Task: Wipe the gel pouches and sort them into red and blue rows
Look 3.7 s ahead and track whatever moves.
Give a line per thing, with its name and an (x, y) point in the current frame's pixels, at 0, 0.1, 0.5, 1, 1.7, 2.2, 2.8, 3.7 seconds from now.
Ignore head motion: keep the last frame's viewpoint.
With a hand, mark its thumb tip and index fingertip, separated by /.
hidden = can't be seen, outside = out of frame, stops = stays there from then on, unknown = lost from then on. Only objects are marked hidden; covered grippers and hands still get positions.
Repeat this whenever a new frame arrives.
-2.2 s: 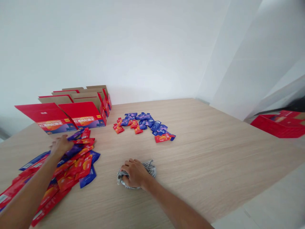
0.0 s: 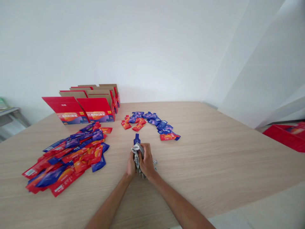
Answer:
gray striped cloth: (141, 160) (141, 158) (141, 159) (141, 159) (140, 161) (139, 162) (145, 154) (141, 163)
blue gel pouch: (137, 144) (138, 143) (141, 142) (140, 143) (135, 144) (134, 145) (128, 152) (133, 148)
right hand: (141, 150)/(139, 146) (142, 149)/(140, 145) (141, 149)/(138, 145) (142, 149)/(138, 144) (139, 151)/(136, 147) (138, 154)/(134, 150) (147, 144)/(145, 144) (138, 156)/(133, 152)

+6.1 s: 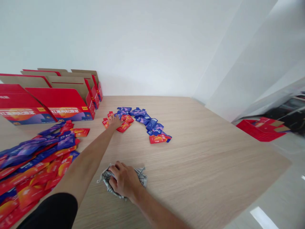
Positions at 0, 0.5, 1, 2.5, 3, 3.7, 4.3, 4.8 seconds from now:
gray striped cloth: (122, 182) (121, 180) (123, 177) (128, 177) (132, 172) (137, 165) (123, 178) (121, 180)
blue gel pouch: hidden hidden (101, 142) (116, 164) (122, 157) (128, 173) (102, 156) (107, 159)
left hand: (124, 119)/(118, 116) (121, 119)/(117, 117) (99, 140)/(106, 140) (117, 161)/(119, 163) (119, 161)/(126, 160) (127, 167)/(132, 165) (99, 155)/(107, 150) (106, 158)/(110, 147)
right hand: (109, 178)/(108, 172) (110, 177)/(108, 171) (120, 164)/(116, 162) (123, 167)/(117, 162) (126, 162)/(121, 158) (134, 153)/(131, 149) (121, 167)/(116, 164) (121, 171)/(115, 170)

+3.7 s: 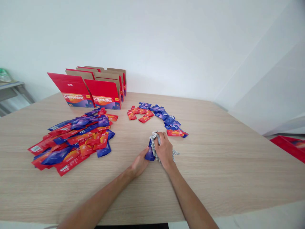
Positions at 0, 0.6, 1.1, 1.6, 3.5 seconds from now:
gray striped cloth: (158, 146) (148, 153) (148, 151) (156, 147) (146, 158)
blue gel pouch: (151, 151) (131, 135) (134, 138) (149, 152) hidden
left hand: (150, 147)/(154, 146) (130, 133)/(135, 131) (134, 137)/(136, 130) (149, 146)/(152, 145) unknown
right hand: (157, 137)/(154, 134) (146, 145)/(143, 142) (148, 145)/(144, 143) (153, 139)/(150, 136) (138, 151)/(137, 147)

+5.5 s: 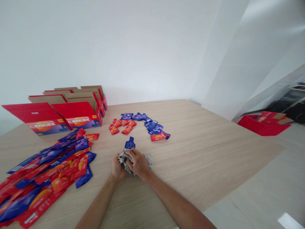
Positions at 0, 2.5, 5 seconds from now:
gray striped cloth: (132, 164) (137, 161) (135, 166)
blue gel pouch: (129, 148) (128, 158) hidden
right hand: (127, 159)/(124, 154) (133, 156)/(128, 154) (129, 159)/(125, 156)

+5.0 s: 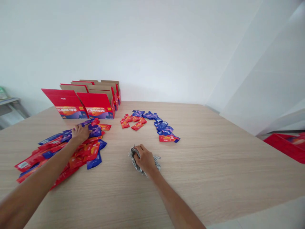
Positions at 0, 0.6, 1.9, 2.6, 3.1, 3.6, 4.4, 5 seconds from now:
gray striped cloth: (141, 162) (141, 161) (138, 163) (143, 159) (148, 157) (140, 161) stops
red gel pouch: (124, 124) (124, 124) (136, 148) (133, 153) (135, 158) (131, 153) (125, 147) (124, 148)
right hand: (136, 154)/(133, 150) (136, 153)/(133, 150) (135, 154)/(131, 151) (139, 151)/(136, 148) (144, 146)/(142, 144) (136, 153)/(134, 150) (134, 155)/(131, 154) (136, 154)/(133, 153)

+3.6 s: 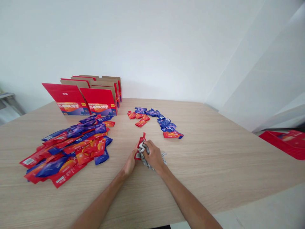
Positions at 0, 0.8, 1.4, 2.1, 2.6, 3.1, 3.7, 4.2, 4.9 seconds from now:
gray striped cloth: (148, 156) (145, 157) (146, 156) (147, 159) (153, 152) (148, 156) (146, 158) (142, 164) (146, 159)
red gel pouch: (141, 148) (134, 142) (133, 143) (138, 146) (143, 156) (139, 152) (138, 149) (135, 144) (91, 127)
right hand: (143, 148)/(141, 146) (142, 151)/(139, 149) (144, 149)/(141, 148) (141, 152)/(138, 149) (150, 143)/(147, 141) (144, 148)/(141, 145) (141, 151)/(137, 148) (136, 157)/(132, 155) (138, 154)/(135, 150)

